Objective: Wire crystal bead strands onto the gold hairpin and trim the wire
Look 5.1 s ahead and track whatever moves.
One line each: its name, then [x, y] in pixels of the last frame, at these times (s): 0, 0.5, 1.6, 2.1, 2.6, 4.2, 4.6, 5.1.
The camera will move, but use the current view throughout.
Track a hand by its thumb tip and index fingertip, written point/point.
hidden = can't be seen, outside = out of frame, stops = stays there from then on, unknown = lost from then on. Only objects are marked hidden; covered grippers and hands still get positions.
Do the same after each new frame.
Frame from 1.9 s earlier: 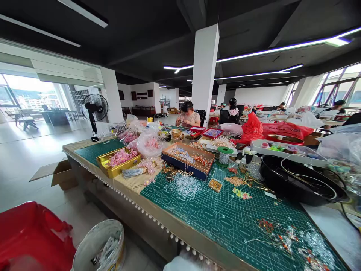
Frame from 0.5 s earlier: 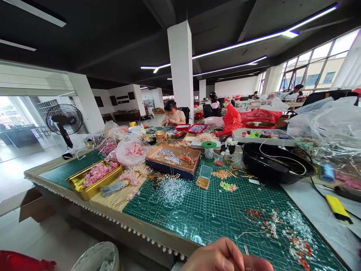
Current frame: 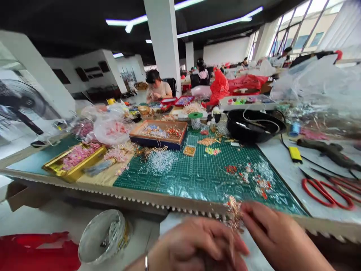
gold hairpin with orange and clear crystal beads: [234, 217] [231, 228] [215, 192] [224, 145] [234, 115] [263, 168] [264, 194] [262, 200]
red-handled scissors: [324, 190] [324, 190] [324, 190] [326, 177] [328, 162] [311, 180] stops
left hand: [220, 262]/[244, 256] outside/[243, 238] [209, 195]/[207, 193] [225, 143]/[218, 148] [235, 110]/[228, 115] [260, 161]/[253, 168] [265, 198]/[254, 199] [258, 200]/[247, 202]
right hand: [238, 216]/[238, 224] [238, 225]/[238, 237] unknown

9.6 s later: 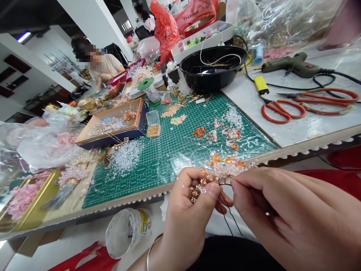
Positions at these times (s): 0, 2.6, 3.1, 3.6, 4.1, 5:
gold hairpin with orange and clear crystal beads: [225, 172] [213, 176] [209, 172] [209, 174] [210, 174] [213, 176]
left hand: [215, 182]/[209, 182] [207, 179]/[208, 191] [200, 174]/[203, 187] [203, 180]/[198, 183] [203, 179]/[201, 183] [205, 178]/[202, 185]
right hand: [240, 186]/[238, 188] [237, 209]/[219, 202] unknown

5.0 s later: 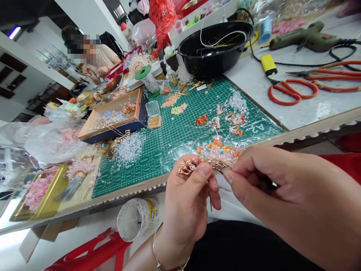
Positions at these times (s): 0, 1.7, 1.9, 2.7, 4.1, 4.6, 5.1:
gold hairpin with orange and clear crystal beads: [217, 160] [214, 159] [217, 159] [219, 161] [215, 174] [223, 175] [275, 247]
left hand: [208, 162]/[205, 169] [207, 163]/[206, 170] [209, 163]/[207, 171] [210, 166]/[208, 174] [213, 183]/[206, 190] [217, 187]/[215, 189] [265, 254]/[268, 251]
right hand: [236, 173]/[241, 191] [232, 170]/[235, 180] unknown

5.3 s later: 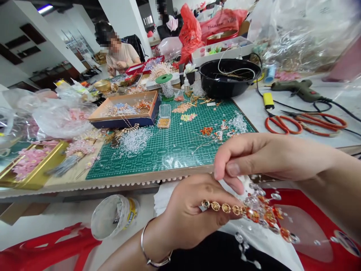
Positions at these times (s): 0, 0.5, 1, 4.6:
gold hairpin with orange and clear crystal beads: [253, 212] [252, 212] [260, 216] [233, 211]
left hand: [248, 219]/[247, 219] [250, 217]/[233, 214] [249, 219]/[219, 190] [228, 208]/[213, 192]
right hand: [224, 172]/[218, 181] [240, 198]/[225, 196] [246, 211]/[245, 204] [225, 201]/[225, 211]

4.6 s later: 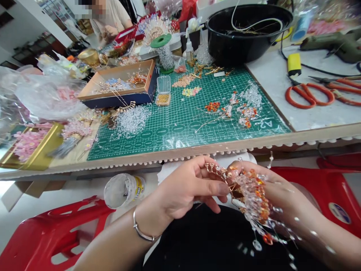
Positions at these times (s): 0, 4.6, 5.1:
gold hairpin with orange and clear crystal beads: [245, 192] [237, 196] [235, 200]
left hand: [240, 190]/[221, 172] [235, 194]/[215, 179] [239, 209]/[218, 191]

